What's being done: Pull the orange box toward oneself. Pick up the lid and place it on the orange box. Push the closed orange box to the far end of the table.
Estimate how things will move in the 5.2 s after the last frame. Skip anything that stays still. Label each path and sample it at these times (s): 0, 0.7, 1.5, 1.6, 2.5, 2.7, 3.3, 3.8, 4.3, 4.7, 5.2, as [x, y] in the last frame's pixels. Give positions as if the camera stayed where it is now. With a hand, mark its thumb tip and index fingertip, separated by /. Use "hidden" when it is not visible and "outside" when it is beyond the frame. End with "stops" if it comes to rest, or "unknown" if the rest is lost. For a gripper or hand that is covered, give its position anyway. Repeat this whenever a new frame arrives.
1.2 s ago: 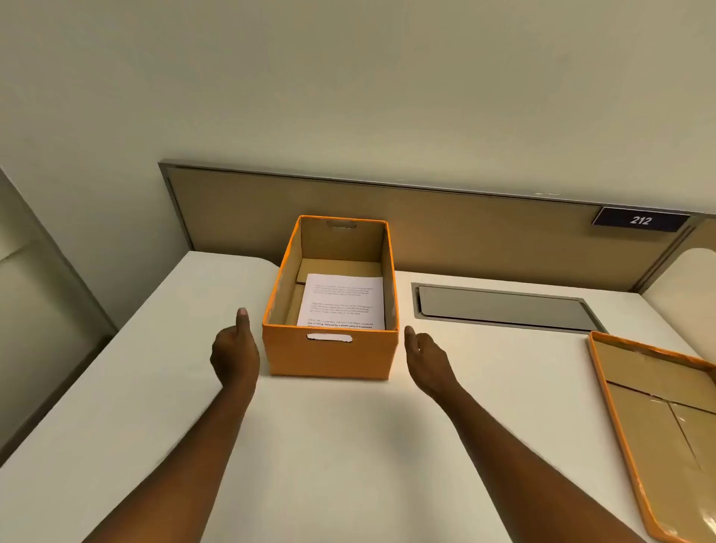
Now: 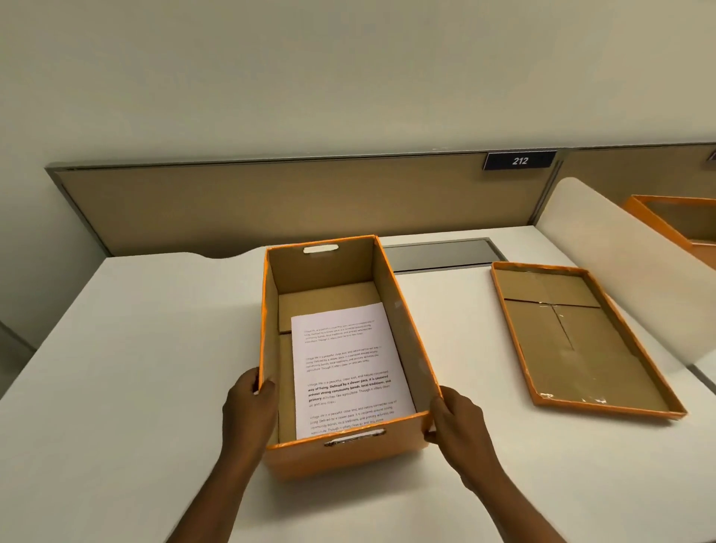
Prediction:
orange cardboard box with paper inside: [341, 358] [377, 385] [380, 482] stops
glossy orange box lid: [576, 336] [576, 336] [576, 336] [558, 336] [562, 321] [572, 287] [463, 219] [406, 276] [369, 330] [358, 343] [359, 353]
left hand: [269, 377]/[275, 391] [341, 396]/[312, 381] [564, 411]/[540, 417] [555, 402]/[519, 407] [561, 351]/[543, 368] [592, 309]/[563, 321] [575, 247]/[536, 250] [369, 292]/[368, 274] [341, 364]/[321, 351] [325, 384]/[297, 365] [307, 383]/[293, 379]
right hand: [435, 399]/[429, 418] [480, 410]/[488, 451] [645, 410]/[676, 410] [661, 406]/[695, 413] [686, 365]/[666, 365] [704, 333]/[684, 330] [532, 309]/[551, 274] [526, 315]/[534, 321] [471, 357]/[468, 366] [453, 371]/[453, 383] [438, 372]/[446, 382]

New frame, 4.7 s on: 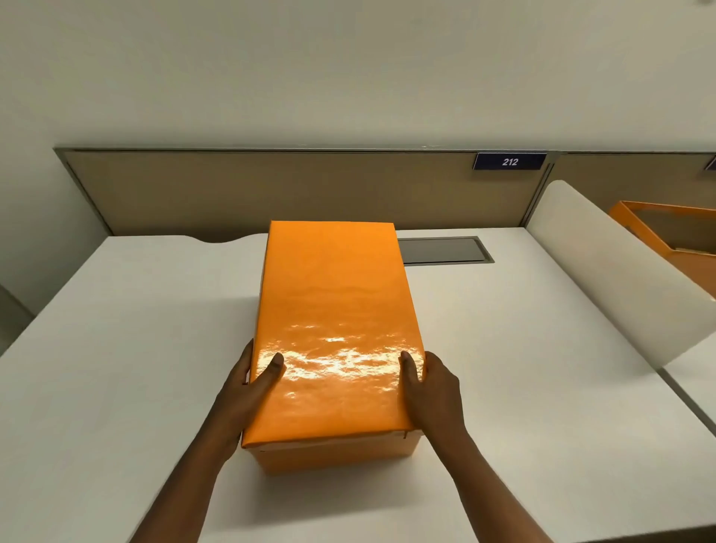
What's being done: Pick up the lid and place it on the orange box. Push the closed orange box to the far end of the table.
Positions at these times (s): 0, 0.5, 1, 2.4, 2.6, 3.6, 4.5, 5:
orange cardboard box with paper inside: [336, 456] [336, 456] [336, 456] [336, 456] [336, 456] [339, 451] [276, 431] [158, 348]
glossy orange box lid: [335, 327] [334, 336] [341, 343] [340, 342] [337, 339] [336, 335] [290, 318] [177, 250]
left hand: [281, 351]/[265, 337] [268, 351]/[262, 352] [276, 281]/[265, 278] [274, 271]/[259, 270] [265, 279]/[248, 280] [257, 396]/[258, 385] [191, 384]/[190, 349] [60, 303]/[63, 280]
right hand: [409, 352]/[412, 364] [397, 353]/[407, 364] [377, 294]/[399, 277] [383, 277]/[393, 269] [392, 278]/[397, 274] [395, 442]/[412, 355] [314, 430]/[352, 342] [190, 334]/[199, 264]

